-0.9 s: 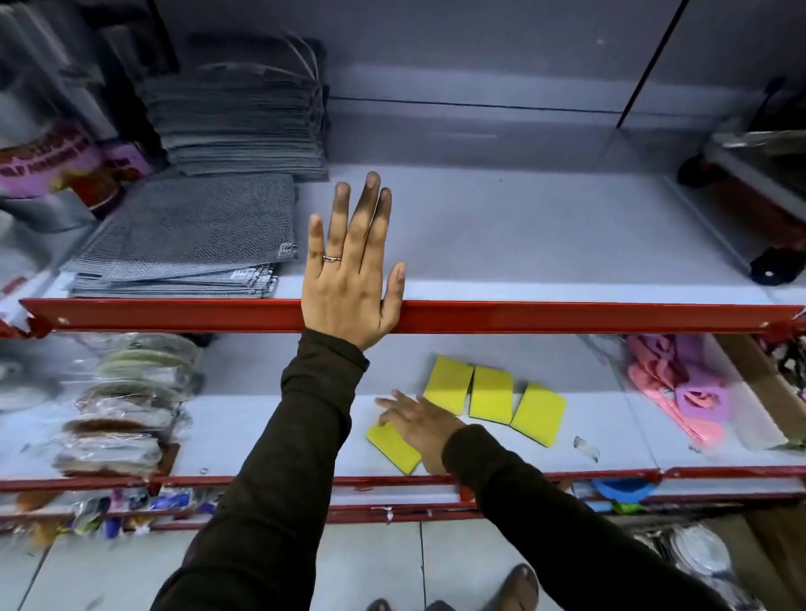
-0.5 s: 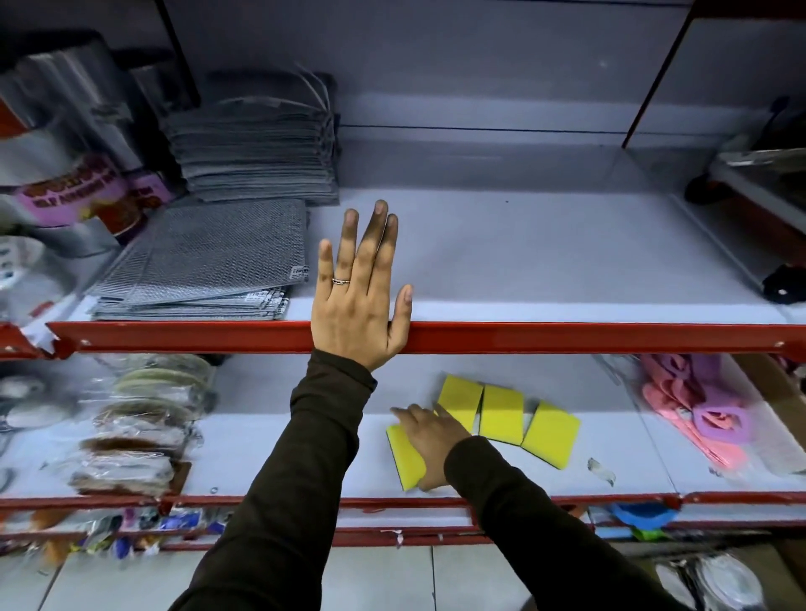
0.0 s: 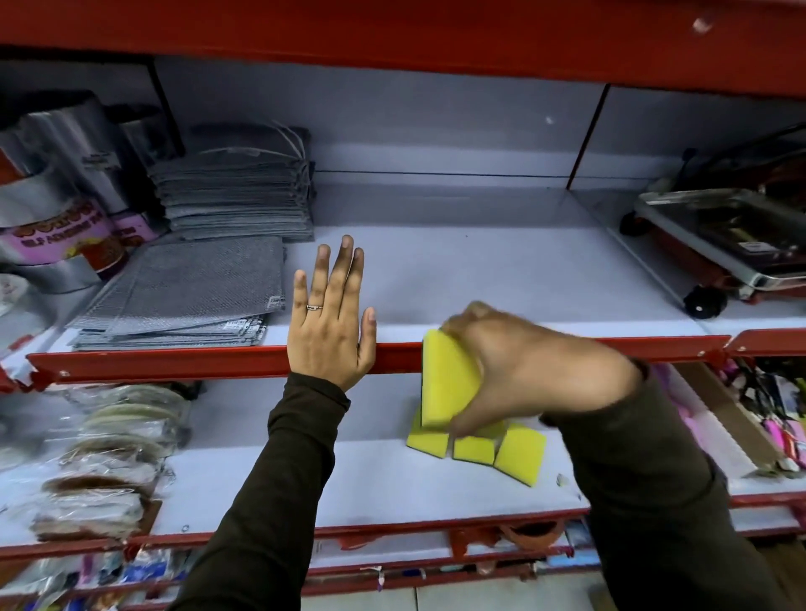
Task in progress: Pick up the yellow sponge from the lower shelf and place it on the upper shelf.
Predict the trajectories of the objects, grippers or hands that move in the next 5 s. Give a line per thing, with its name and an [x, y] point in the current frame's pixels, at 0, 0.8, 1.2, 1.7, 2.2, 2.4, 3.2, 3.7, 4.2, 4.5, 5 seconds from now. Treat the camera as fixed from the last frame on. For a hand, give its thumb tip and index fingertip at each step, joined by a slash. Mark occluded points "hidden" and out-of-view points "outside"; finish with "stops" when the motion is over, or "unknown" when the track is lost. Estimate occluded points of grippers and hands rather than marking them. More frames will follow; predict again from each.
yellow sponge: [451, 382] [422, 311] stops
yellow sponge: [427, 438] [427, 438] [428, 423] [420, 458] [492, 290] [484, 307] stops
yellow sponge: [475, 447] [475, 447] [475, 447] [475, 447] [475, 447] [475, 447] [467, 445] [527, 371] [542, 309] [551, 307] [551, 307]
right hand: [449, 423]/[447, 344] [453, 463]/[457, 427] [420, 446]/[446, 389] [423, 498]/[427, 437] [495, 330]/[484, 259] [489, 332]/[473, 264] [476, 475]/[467, 410] [530, 429]/[501, 337] [549, 336]/[537, 262] [553, 405]/[531, 364] [517, 485]/[528, 425]

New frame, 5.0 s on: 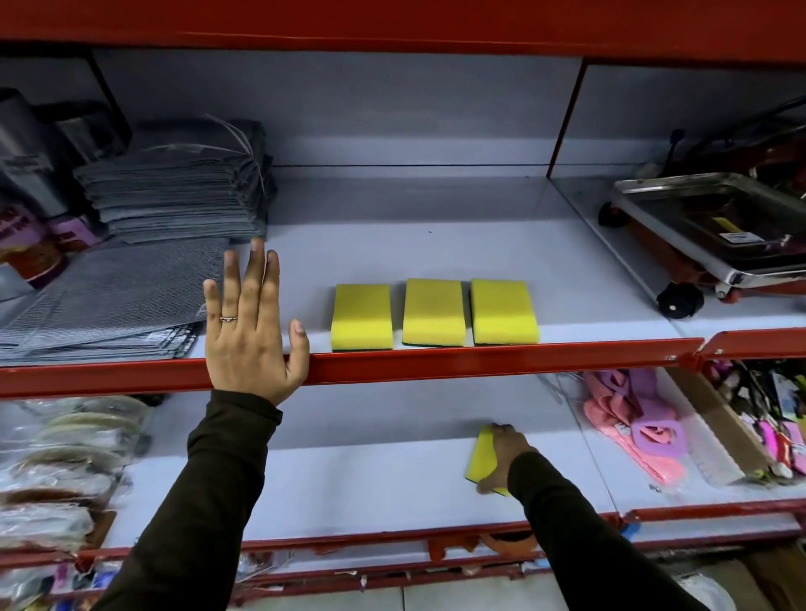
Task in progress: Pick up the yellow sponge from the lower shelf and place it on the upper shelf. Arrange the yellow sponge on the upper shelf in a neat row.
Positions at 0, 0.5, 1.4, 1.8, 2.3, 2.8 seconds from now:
yellow sponge: [487, 460] [500, 426] [588, 302] stops
left hand: [294, 313]/[259, 248] [295, 315]/[262, 249] [345, 330]/[345, 292] [363, 350]/[368, 333] [388, 342]/[379, 319] [548, 352]/[505, 337]
right hand: [481, 495]/[499, 430] [496, 492]/[481, 391] [499, 333]/[493, 287] [457, 362]/[436, 339] [470, 361]/[453, 329] [571, 356]/[560, 312]

